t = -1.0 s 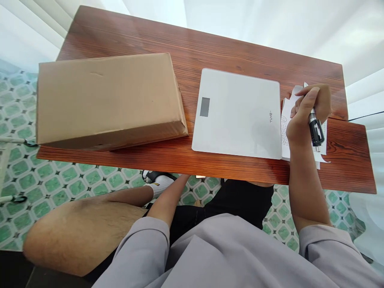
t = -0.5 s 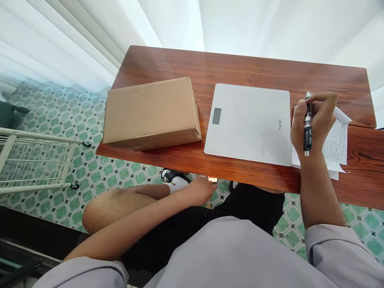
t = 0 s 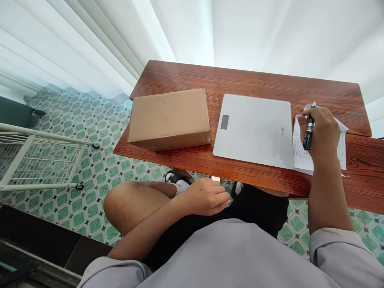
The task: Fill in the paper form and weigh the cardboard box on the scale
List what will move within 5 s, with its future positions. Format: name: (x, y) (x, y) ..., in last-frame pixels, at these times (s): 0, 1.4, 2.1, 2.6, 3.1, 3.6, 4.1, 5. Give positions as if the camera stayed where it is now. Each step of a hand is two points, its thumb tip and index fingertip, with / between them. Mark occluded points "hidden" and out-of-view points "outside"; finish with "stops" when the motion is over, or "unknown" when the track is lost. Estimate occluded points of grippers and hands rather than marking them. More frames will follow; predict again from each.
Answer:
black and silver pen: (310, 129) (383, 178) (382, 171) (373, 171) (378, 172) (379, 172) (377, 170) (374, 174)
left hand: (227, 200)/(220, 203) (329, 199)/(337, 191) (324, 194)/(326, 181) (322, 195)/(325, 180) (323, 194)/(326, 180) (324, 195)/(326, 180) (324, 194)/(326, 180) (324, 195)/(327, 183)
right hand: (300, 116)/(302, 121) (348, 157)/(334, 151) (328, 155)/(333, 167) (326, 155)/(332, 167) (329, 155)/(333, 168) (329, 155)/(331, 167) (328, 155)/(331, 168) (337, 153)/(333, 162)

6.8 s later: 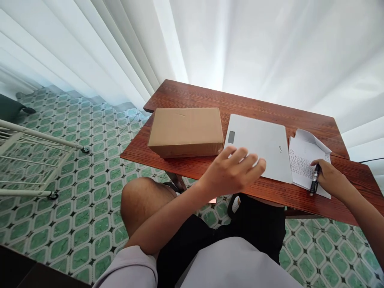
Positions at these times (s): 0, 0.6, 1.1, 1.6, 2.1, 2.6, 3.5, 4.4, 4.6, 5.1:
black and silver pen: (315, 179) (314, 172) (301, 173) stops
brown cardboard box: (187, 132) (187, 132) (187, 132) (189, 130) (189, 130) (186, 126) (249, 118) (270, 126) (268, 127) (266, 130)
left hand: (251, 166)/(259, 161) (178, 126)/(185, 110) (163, 127)/(163, 109) (163, 131)/(156, 111) (166, 131)/(164, 115) (161, 128)/(154, 110) (209, 126)/(219, 104) (244, 133)/(245, 115) (237, 134)/(244, 117) (237, 136)/(243, 119)
right hand: (317, 172)/(311, 166) (317, 166)/(311, 161) (309, 153)/(306, 143) (209, 156)/(217, 122) (214, 150)/(212, 126) (218, 150)/(216, 124) (271, 151)/(290, 122) (286, 159)/(307, 133) (285, 160)/(305, 134) (287, 160)/(301, 135)

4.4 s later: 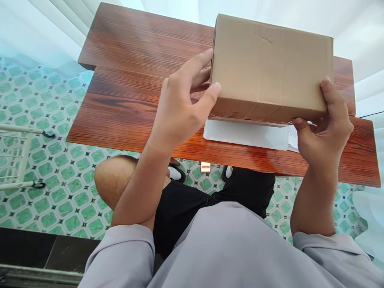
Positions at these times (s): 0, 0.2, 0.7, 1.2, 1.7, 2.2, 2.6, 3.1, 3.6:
brown cardboard box: (270, 70) (267, 75) (263, 81) (263, 84) (276, 87) (279, 88) (280, 87) (278, 86) (237, 98)
left hand: (226, 86)/(228, 50) (217, 90)/(226, 57) (217, 94)/(226, 63) (217, 93)/(227, 65) (228, 97)/(239, 68) (235, 103)/(250, 74) (238, 105)/(249, 76) (242, 106)/(244, 75) (187, 81)/(207, 85)
right hand: (286, 124)/(326, 81) (284, 125)/(321, 82) (286, 125)/(314, 85) (284, 125)/(311, 87) (295, 129)/(329, 91) (297, 130)/(329, 95) (297, 130)/(329, 96) (294, 137)/(330, 93) unknown

